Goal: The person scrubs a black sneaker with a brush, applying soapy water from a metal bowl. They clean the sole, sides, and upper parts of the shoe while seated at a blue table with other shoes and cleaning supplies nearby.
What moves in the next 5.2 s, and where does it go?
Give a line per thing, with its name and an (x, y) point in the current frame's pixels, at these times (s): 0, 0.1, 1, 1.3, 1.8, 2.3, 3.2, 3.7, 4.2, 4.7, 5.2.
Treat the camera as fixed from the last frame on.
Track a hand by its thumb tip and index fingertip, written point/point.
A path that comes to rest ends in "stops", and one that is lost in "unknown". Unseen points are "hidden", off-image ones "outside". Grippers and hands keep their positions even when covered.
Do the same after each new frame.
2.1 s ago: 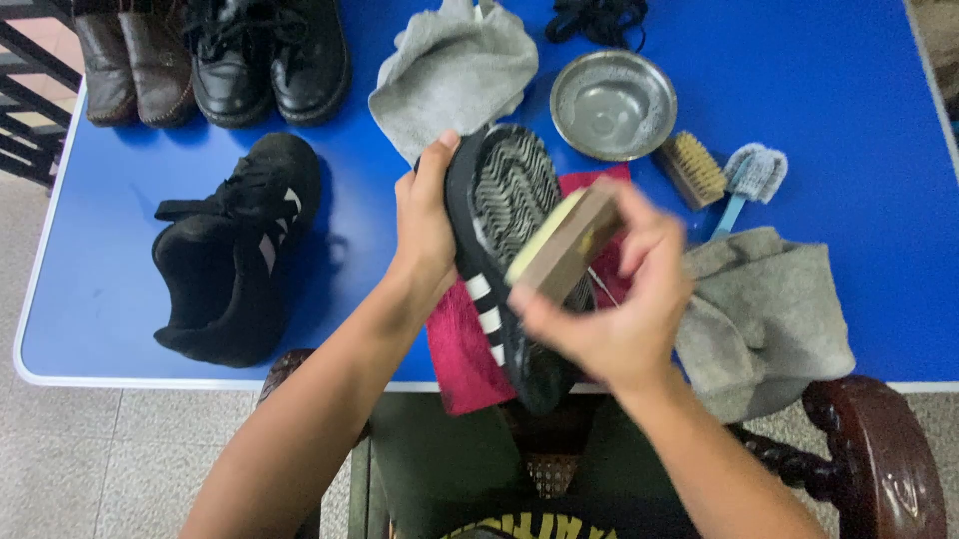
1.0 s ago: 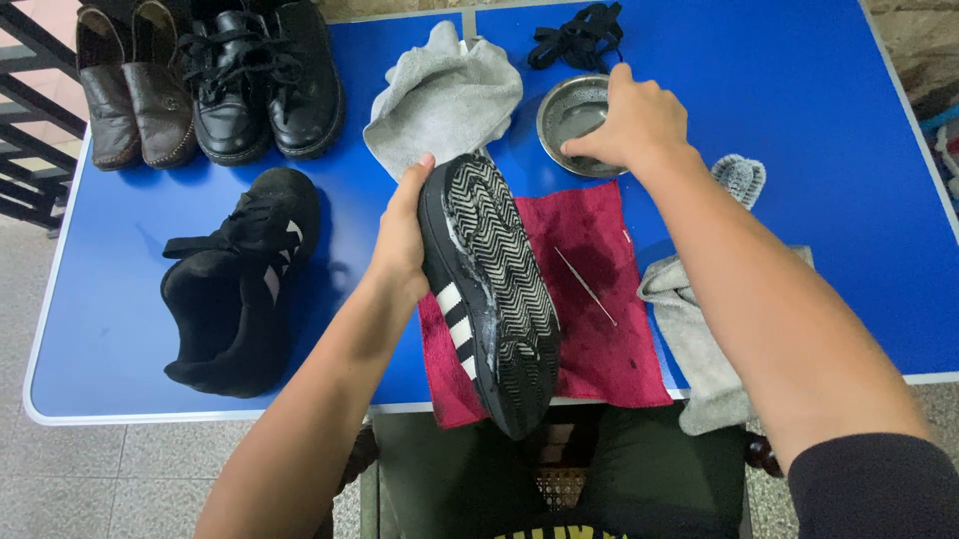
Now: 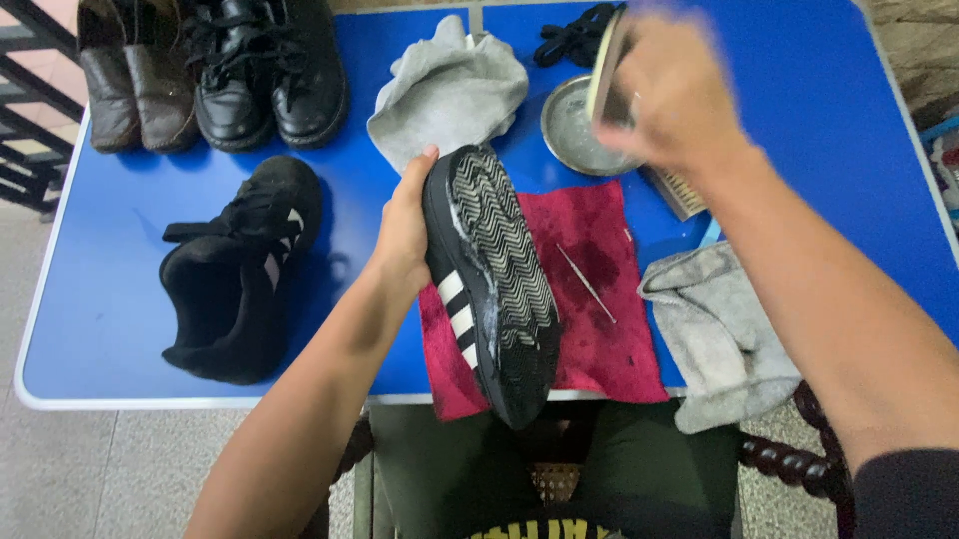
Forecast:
black sneaker with white stripes, unlaced: (491, 280) (490, 281) (488, 272) (485, 274) (442, 204) (462, 205) (458, 223) (462, 221) (496, 233) (533, 259) (567, 246)
dark wooden brush with pale yellow bristles: (611, 70) (622, 78) (537, 285) (537, 323) (620, 235) (561, 244) (536, 240) (611, 255) (612, 253) (622, 238) (658, 217)
left hand: (431, 146)/(455, 172) (427, 149)/(453, 172) (435, 148)/(459, 179) (431, 146)/(454, 177) (293, 124)/(348, 127) (374, 131)/(406, 130) (361, 131)/(375, 168) (327, 140)/(344, 170) (395, 181)/(412, 200) (497, 307)/(483, 198) (556, 336)/(533, 211)
right hand: (602, 152)/(625, 85) (601, 127)/(642, 73) (534, 336)/(594, 282) (540, 369)/(598, 320) (617, 260)/(684, 224) (535, 270)/(617, 226) (519, 233)/(594, 227) (602, 242)/(659, 251) (584, 242)/(658, 247) (596, 228)/(671, 224) (624, 222)/(718, 207)

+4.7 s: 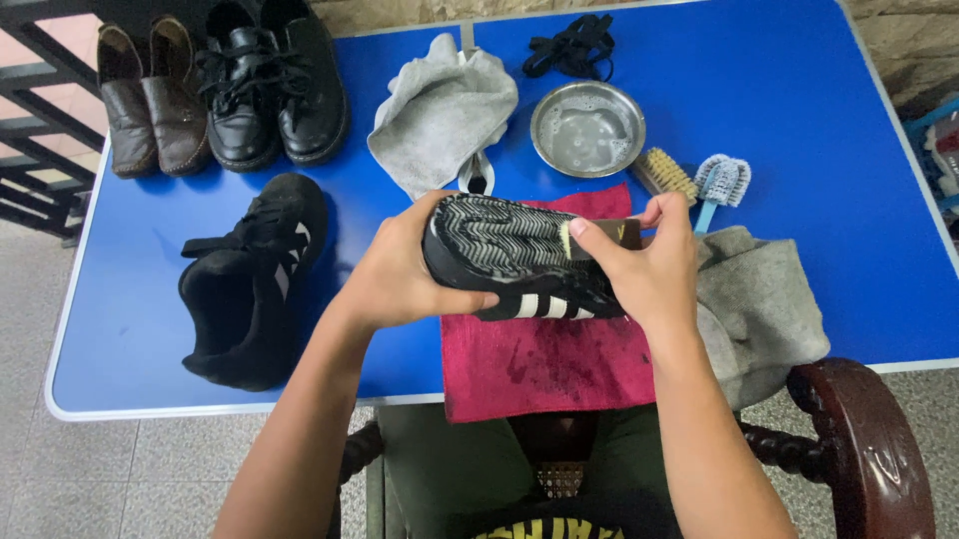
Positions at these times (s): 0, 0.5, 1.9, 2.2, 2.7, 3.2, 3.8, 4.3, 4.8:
black sneaker with white stripes, unlaced: (518, 258) (545, 243) (541, 232) (537, 237) (524, 236) (538, 236) (533, 251) (554, 242) (581, 267)
dark wooden brush with pale yellow bristles: (604, 237) (627, 214) (636, 206) (606, 228) (578, 230) (605, 207) (563, 189) (631, 157) (539, 241)
left hand: (486, 302)/(471, 204) (539, 327)/(513, 212) (531, 311)/(502, 197) (531, 309)/(506, 199) (530, 310)/(506, 198) (533, 315)/(508, 199) (532, 304)/(511, 200) (536, 320)/(519, 203) (536, 313)/(522, 210)
right hand: (579, 229)/(649, 222) (596, 220)/(680, 203) (598, 236)/(666, 225) (580, 247)/(657, 242) (561, 252)/(641, 240) (590, 225)/(659, 227) (548, 194)/(632, 194) (600, 165)/(672, 179) (525, 275)/(611, 228)

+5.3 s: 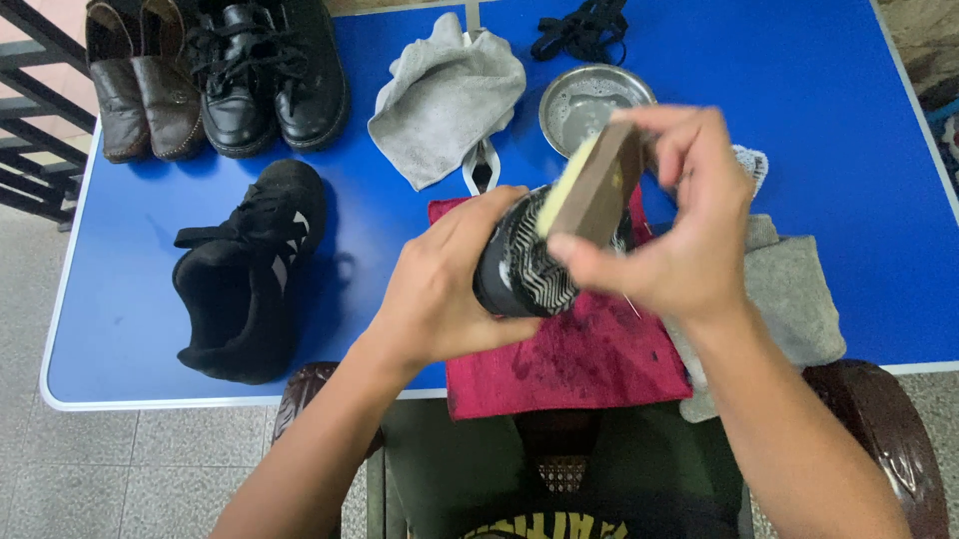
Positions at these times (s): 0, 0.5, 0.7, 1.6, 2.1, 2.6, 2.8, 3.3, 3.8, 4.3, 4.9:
black sneaker with white stripes, unlaced: (532, 258) (547, 228) (540, 231) (504, 267) (553, 274) (552, 256) (549, 247) (552, 251) (549, 252) (527, 285) (523, 237)
dark wooden brush with pale yellow bristles: (590, 187) (596, 268) (578, 282) (548, 251) (608, 190) (603, 184) (623, 172) (630, 168) (625, 181) (558, 200) (570, 262)
left hand: (536, 320)/(522, 200) (547, 309)/(521, 193) (536, 310)/(528, 198) (542, 316)/(528, 208) (543, 331)/(539, 223) (535, 324)/(530, 217) (522, 322)/(522, 207) (520, 327)/(525, 210) (525, 321)/(526, 208) (525, 323)/(520, 208) (527, 321)/(513, 197)
right hand: (561, 253)/(632, 164) (579, 319)/(666, 267) (545, 367)/(652, 283) (544, 290)/(622, 215) (580, 200)/(659, 166) (597, 175)/(661, 165) (614, 156)/(668, 160) (617, 152)/(674, 156) (615, 179)/(682, 164) (527, 277)/(611, 215) (527, 350)/(644, 261)

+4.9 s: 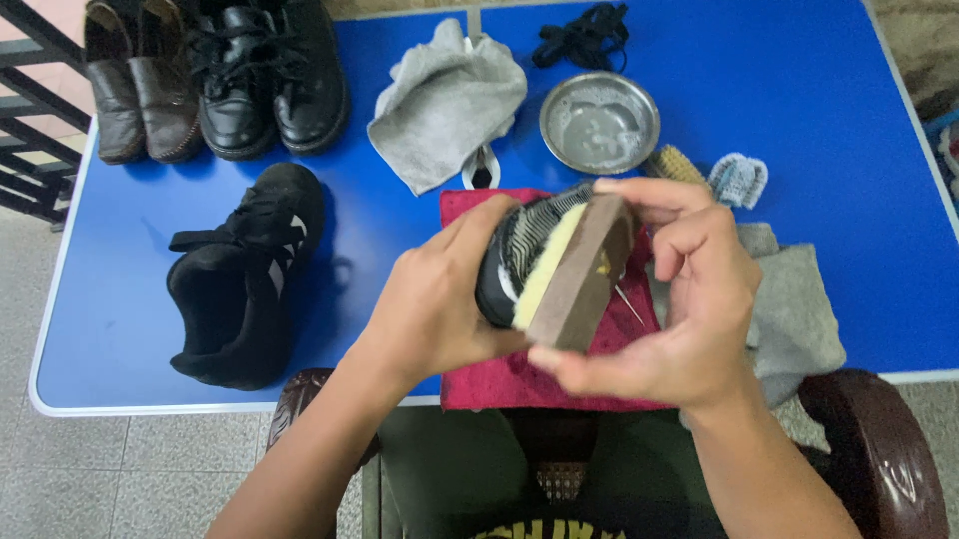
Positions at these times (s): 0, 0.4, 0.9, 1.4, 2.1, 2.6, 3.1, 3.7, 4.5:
black sneaker with white stripes, unlaced: (524, 244) (519, 242) (529, 241) (525, 240) (521, 233) (487, 251) (499, 230) (536, 293) (532, 287)
dark wooden brush with pale yellow bristles: (574, 273) (569, 271) (609, 251) (606, 253) (600, 256) (764, 213) (667, 268) (646, 295) (707, 253)
left hand: (528, 329)/(514, 204) (522, 316)/(488, 189) (533, 311)/(489, 189) (533, 302)/(480, 188) (529, 276)/(465, 188) (445, 245)/(428, 195) (498, 200)/(467, 147) (525, 219)/(504, 206) (443, 241)/(446, 242)
right hand: (529, 362)/(650, 272) (536, 312)/(638, 260) (589, 258)/(663, 255) (590, 259)/(658, 261) (568, 263)/(650, 263) (810, 212)/(811, 215) (704, 274)/(728, 272) (678, 292)/(692, 286) (765, 242)/(750, 246)

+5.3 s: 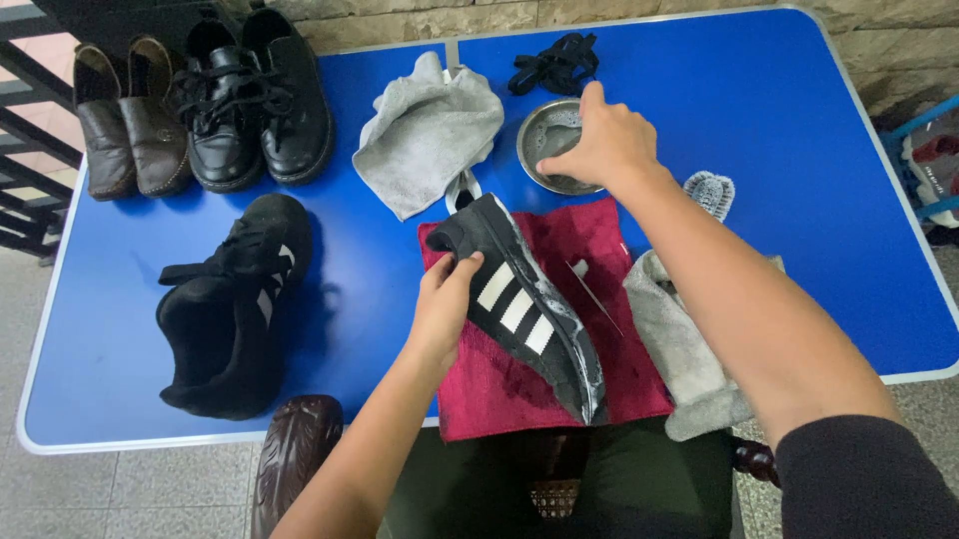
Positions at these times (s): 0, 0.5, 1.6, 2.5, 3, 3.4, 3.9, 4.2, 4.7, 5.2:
black sneaker with white stripes, unlaced: (521, 302) (518, 302) (493, 332) (482, 340) (489, 337) (475, 340) (487, 337) (492, 331) (490, 338) (478, 337)
dark wooden brush with pale yellow bristles: hidden hidden (605, 228) (560, 242) (585, 229) (533, 300) (576, 235) (581, 221) (571, 240) (569, 256)
left hand: (477, 248)/(479, 245) (459, 232)/(452, 241) (531, 253)/(508, 247) (526, 240)/(512, 251) (516, 236)/(504, 265) (510, 232)/(499, 262) (515, 230)/(501, 265) (517, 229)/(502, 261) (521, 235)/(504, 260) (523, 242)/(501, 260)

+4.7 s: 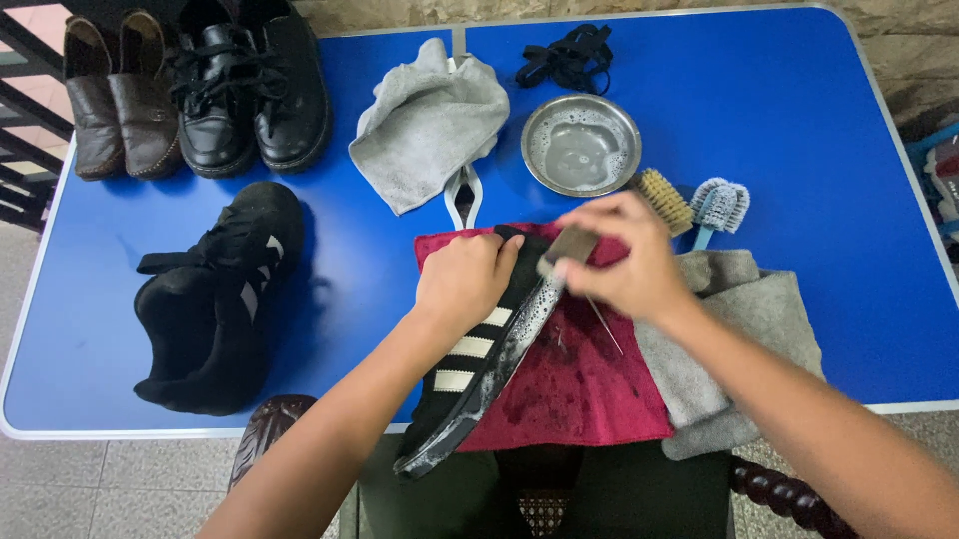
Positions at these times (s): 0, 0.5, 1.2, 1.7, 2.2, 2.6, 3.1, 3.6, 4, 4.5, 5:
black sneaker with white stripes, unlaced: (479, 349) (468, 347) (473, 347) (471, 348) (472, 352) (477, 352) (476, 358) (495, 336) (565, 252) (566, 279) (566, 329)
dark wooden brush with pale yellow bristles: (569, 250) (566, 267) (586, 246) (580, 248) (559, 287) (590, 248) (539, 323) (605, 228) (696, 210) (696, 236) (685, 281)
left hand: (517, 243)/(498, 267) (519, 249)/(496, 267) (515, 246)/(495, 271) (517, 250)/(494, 273) (516, 251)/(493, 274) (515, 250)/(492, 274) (515, 249)/(497, 274) (520, 227)/(507, 253) (573, 256)/(534, 245) (567, 209)/(529, 262) (594, 250)/(520, 316)
right hand: (557, 291)/(559, 235) (559, 293)/(559, 240) (568, 276)/(577, 230) (563, 285)/(568, 235) (551, 314)/(554, 254) (566, 289)/(576, 235) (523, 362)/(523, 298) (585, 266)/(601, 196) (695, 291)/(701, 157) (662, 334)/(695, 201) (671, 387)/(680, 241)

